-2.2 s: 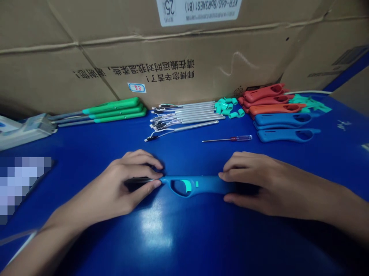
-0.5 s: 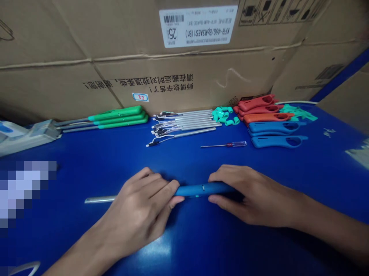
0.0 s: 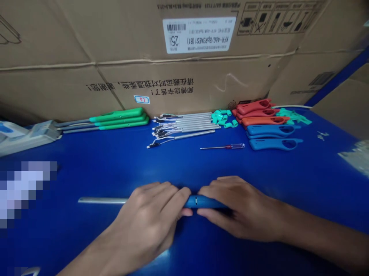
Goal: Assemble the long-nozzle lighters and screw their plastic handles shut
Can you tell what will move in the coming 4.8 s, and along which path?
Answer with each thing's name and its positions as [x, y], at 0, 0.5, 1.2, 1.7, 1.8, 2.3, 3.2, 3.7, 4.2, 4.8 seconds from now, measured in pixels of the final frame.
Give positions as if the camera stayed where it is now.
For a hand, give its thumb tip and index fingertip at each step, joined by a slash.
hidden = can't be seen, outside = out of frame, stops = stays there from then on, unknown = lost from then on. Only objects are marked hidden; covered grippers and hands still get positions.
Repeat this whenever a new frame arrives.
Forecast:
blue long-nozzle lighter: [192, 202] [195, 193] [186, 192] [191, 189] [190, 190] stops
small silver screw: hidden hidden hidden hidden hidden hidden [322, 135] [320, 136] [299, 133] [213, 186]
left hand: [190, 205]/[194, 198] [185, 198]/[189, 187] [179, 188]/[184, 190] [186, 194]/[189, 182] [189, 197]/[189, 183] [190, 202]/[191, 186] [191, 204]/[192, 185] [189, 202]/[192, 185] stops
right hand: [202, 213]/[200, 203] [211, 201]/[199, 182] [212, 201]/[202, 185] [211, 196]/[201, 186] [211, 196]/[201, 186] [324, 98]/[322, 99] [318, 133]/[317, 134] [312, 138]/[315, 137] [300, 136]/[298, 139] [222, 184]/[211, 190]

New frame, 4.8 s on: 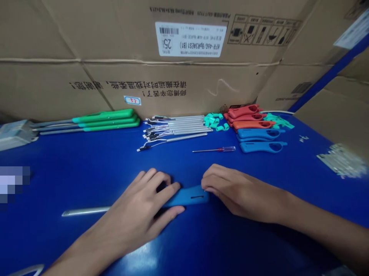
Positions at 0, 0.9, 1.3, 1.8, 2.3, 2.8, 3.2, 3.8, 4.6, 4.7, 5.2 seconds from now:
blue long-nozzle lighter: [179, 197] [179, 197] [179, 196] [179, 196] [179, 196] [178, 195] [169, 192] [148, 192] [158, 184] stops
screwdriver with clear purple-red handle: [219, 150] [219, 150] [219, 150] [219, 150] [219, 150] [219, 150] [212, 154] [224, 179] [222, 178] [222, 181] [218, 182]
small silver screw: [205, 190] hidden hidden hidden [203, 191] [202, 200] [201, 207] [201, 207] [201, 207] [201, 207] hidden
left hand: [179, 207]/[183, 190] [179, 207]/[181, 188] [178, 207]/[180, 188] [179, 207]/[181, 188] [179, 207]/[181, 187] [177, 207]/[180, 187] [169, 201]/[175, 180] [206, 206]/[200, 191] [205, 223]/[204, 209] [205, 223]/[204, 209] [207, 220]/[202, 208]
right hand: [213, 189]/[202, 195] [216, 195]/[201, 198] [217, 198]/[202, 198] [217, 198]/[201, 197] [217, 199]/[203, 199] [216, 194]/[204, 196] [224, 162]/[213, 155] [219, 178]/[222, 190] [217, 183]/[216, 182] [214, 191]/[212, 185] [213, 189]/[209, 187]

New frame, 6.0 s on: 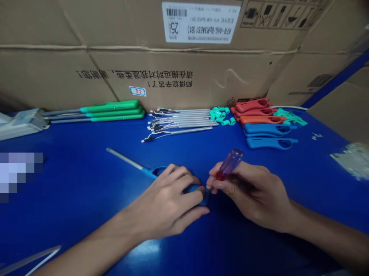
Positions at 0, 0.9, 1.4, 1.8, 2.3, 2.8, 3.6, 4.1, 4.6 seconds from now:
screwdriver with clear purple-red handle: [220, 176] [221, 178] [217, 180] [218, 189] [217, 188] [217, 189] [219, 183] stops
right hand: [216, 183]/[213, 183] [216, 184]/[212, 182] [209, 190]/[212, 185] [212, 196]/[210, 200] [206, 198]/[211, 199] [202, 202]/[209, 200] [213, 194]/[207, 198] [210, 192]/[211, 195] [207, 193]/[214, 195]

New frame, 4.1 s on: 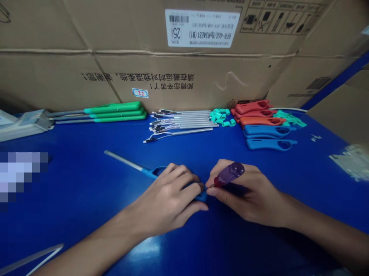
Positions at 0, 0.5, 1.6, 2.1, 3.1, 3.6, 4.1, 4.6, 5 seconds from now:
screwdriver with clear purple-red handle: [219, 181] [217, 182] [219, 177] [218, 178] [220, 181] [224, 182] [220, 181] [222, 183] [224, 186]
left hand: [207, 204]/[199, 197] [208, 204]/[199, 197] [207, 204]/[201, 193] [201, 200]/[206, 190] stops
right hand: [210, 191]/[211, 193] [208, 192]/[214, 194] [212, 192]/[208, 184] [214, 188]/[211, 191] [211, 191]/[217, 191] [215, 191]/[212, 190] [214, 189]/[212, 198] [209, 191]/[212, 192] [205, 193]/[217, 195]

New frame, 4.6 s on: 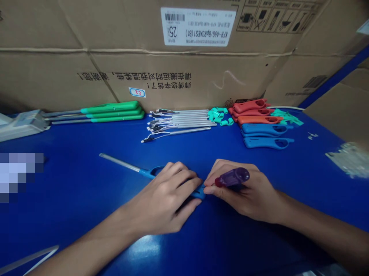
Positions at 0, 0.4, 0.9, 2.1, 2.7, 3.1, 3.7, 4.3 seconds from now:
screwdriver with clear purple-red handle: [220, 182] [222, 184] [219, 176] [216, 179] [226, 171] [220, 182] [221, 156] [224, 162]
right hand: [206, 190]/[210, 191] [202, 192]/[214, 193] [210, 188]/[203, 187] [206, 191]/[210, 187] [219, 183]/[212, 152] [224, 177]/[211, 175] [234, 149]/[230, 136] [229, 156]/[224, 142]

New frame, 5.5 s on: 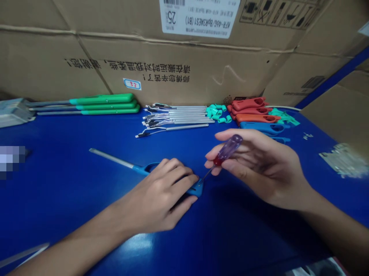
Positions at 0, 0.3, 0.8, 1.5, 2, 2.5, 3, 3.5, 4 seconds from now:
screwdriver with clear purple-red handle: [218, 160] [217, 162] [211, 168] [208, 175] [207, 173] [202, 168] [211, 168] [209, 169] [213, 165]
left hand: [194, 196]/[200, 183] [194, 195]/[199, 182] [194, 195]/[200, 183] [194, 195]/[197, 185] [198, 192]/[201, 185] [202, 181]/[203, 187] [201, 196]/[205, 180] [198, 190]/[200, 186] [199, 191]/[201, 184]
right hand: [226, 165]/[219, 137] [227, 167]/[218, 138] [209, 180]/[197, 162] [197, 186]/[207, 188] [190, 183]/[213, 187] [203, 177]/[198, 181] [203, 181]/[208, 183] [196, 179]/[212, 181] [193, 175]/[214, 177]

